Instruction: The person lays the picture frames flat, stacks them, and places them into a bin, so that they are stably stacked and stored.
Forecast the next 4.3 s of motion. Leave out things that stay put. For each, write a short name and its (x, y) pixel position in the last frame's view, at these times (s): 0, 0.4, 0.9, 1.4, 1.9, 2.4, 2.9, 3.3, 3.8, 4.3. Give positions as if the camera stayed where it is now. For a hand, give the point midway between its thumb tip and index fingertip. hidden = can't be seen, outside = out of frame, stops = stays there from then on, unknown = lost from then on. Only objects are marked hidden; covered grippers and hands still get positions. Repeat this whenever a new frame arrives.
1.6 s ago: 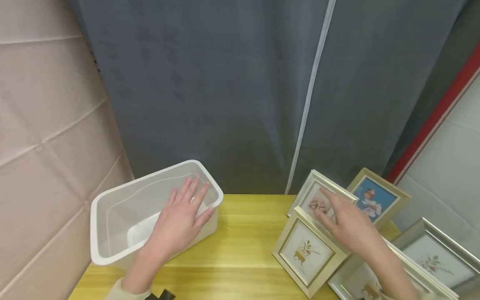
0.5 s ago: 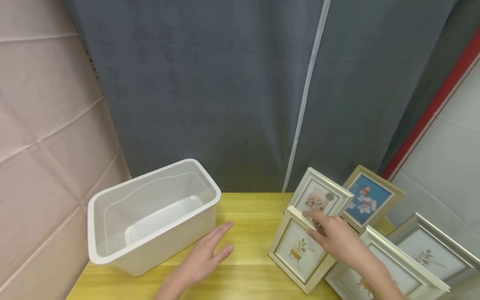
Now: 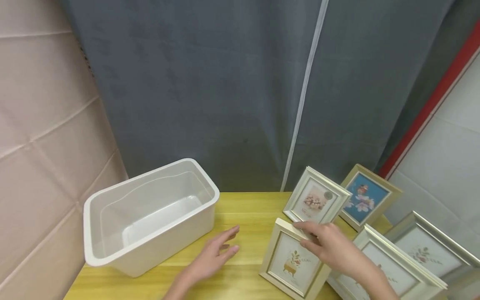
cream wooden frame with deer picture: (295, 262) (287, 266) (281, 267) (280, 262) (282, 259) (283, 257) (277, 261) (266, 265) (259, 264) (259, 261)
left hand: (239, 239) (251, 240) (259, 241) (254, 243) (255, 245) (250, 244) (240, 242) (235, 240) (231, 238) (231, 238)
right hand: (295, 236) (290, 242) (293, 241) (300, 234) (307, 227) (315, 229) (310, 239) (300, 251) (292, 256) (290, 256)

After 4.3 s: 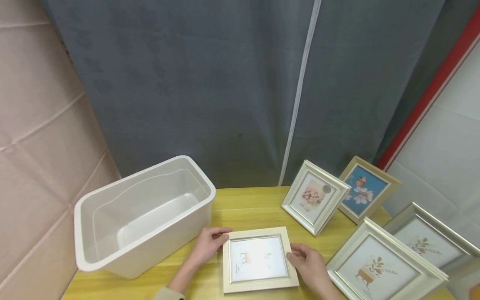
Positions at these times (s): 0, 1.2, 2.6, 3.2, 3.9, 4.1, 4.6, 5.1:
pearl-white frame with deer picture: (377, 268) (377, 268) (377, 268) (377, 268) (376, 269) (375, 269) (375, 269) (363, 270)
left hand: (230, 236) (228, 237) (223, 238) (222, 240) (211, 233) (212, 234) (215, 236) (227, 241)
right hand: (289, 252) (287, 263) (302, 260) (361, 237) (379, 235) (380, 239) (381, 241) (375, 238)

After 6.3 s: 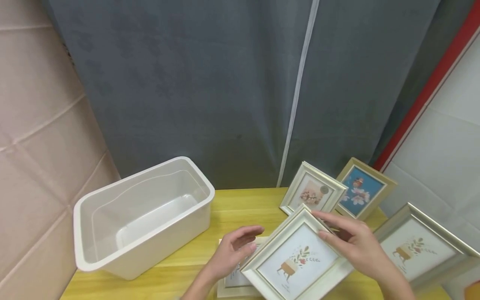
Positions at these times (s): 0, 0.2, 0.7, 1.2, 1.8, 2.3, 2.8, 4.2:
pearl-white frame with deer picture: (299, 262) (296, 260) (292, 265) (291, 267) (290, 259) (274, 254) (264, 255) (254, 258)
left hand: (258, 239) (259, 240) (259, 237) (259, 240) (246, 242) (230, 234) (226, 228) (222, 234)
right hand: (319, 226) (317, 226) (315, 227) (315, 229) (317, 227) (306, 228) (296, 235) (284, 244)

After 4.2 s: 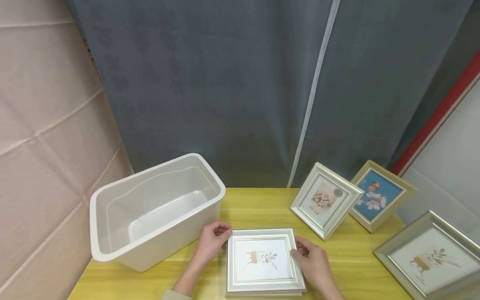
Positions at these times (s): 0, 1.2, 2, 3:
left hand: (231, 233) (231, 238) (230, 235) (246, 246)
right hand: (294, 246) (294, 253) (301, 245) (336, 176)

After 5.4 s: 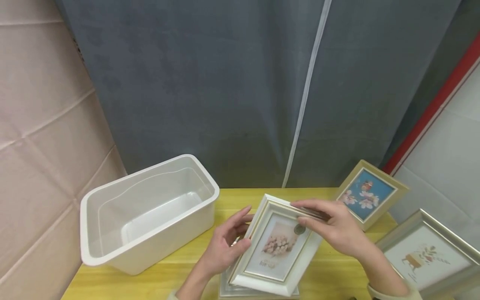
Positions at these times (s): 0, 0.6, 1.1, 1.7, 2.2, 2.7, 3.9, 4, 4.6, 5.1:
white frame with pink bouquet picture: (277, 246) (281, 237) (282, 230) (269, 242) (253, 254) (256, 256) (259, 258) stops
left hand: (251, 225) (255, 232) (250, 228) (237, 223) (229, 225) (234, 229) (235, 232) (235, 232) (236, 231) (238, 236)
right hand: (297, 215) (305, 208) (314, 203) (303, 226) (288, 252) (291, 258) (292, 259) (292, 258) (300, 257) (359, 229)

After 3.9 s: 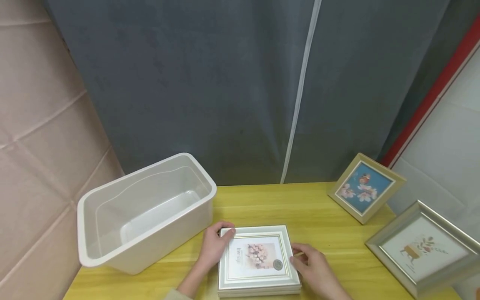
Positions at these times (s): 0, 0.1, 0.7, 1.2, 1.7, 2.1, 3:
dark silver frame with deer picture: (423, 248) (423, 248) (423, 248) (423, 248) (423, 248) (424, 250) (347, 245)
left hand: (234, 230) (234, 230) (234, 229) (236, 234) (231, 237) (230, 239) (264, 239)
right hand: (291, 255) (291, 254) (298, 253) (356, 223) (422, 202) (441, 216) (365, 219)

